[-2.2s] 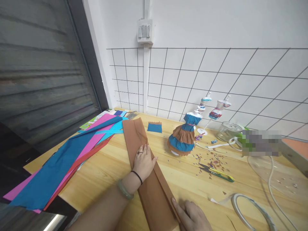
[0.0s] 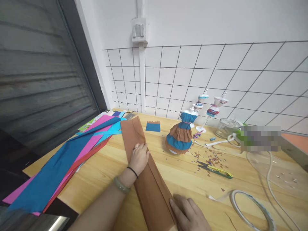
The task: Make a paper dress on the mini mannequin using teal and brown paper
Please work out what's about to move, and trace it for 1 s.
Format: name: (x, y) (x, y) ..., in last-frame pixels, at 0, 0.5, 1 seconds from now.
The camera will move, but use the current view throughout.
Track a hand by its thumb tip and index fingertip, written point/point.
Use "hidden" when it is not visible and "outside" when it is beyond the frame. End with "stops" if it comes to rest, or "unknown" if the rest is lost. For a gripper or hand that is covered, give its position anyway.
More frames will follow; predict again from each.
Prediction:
long brown paper sheet: (148, 176) (149, 182) (149, 196)
left hand: (147, 151)/(148, 144) (153, 161)/(149, 153) (150, 173)/(146, 163)

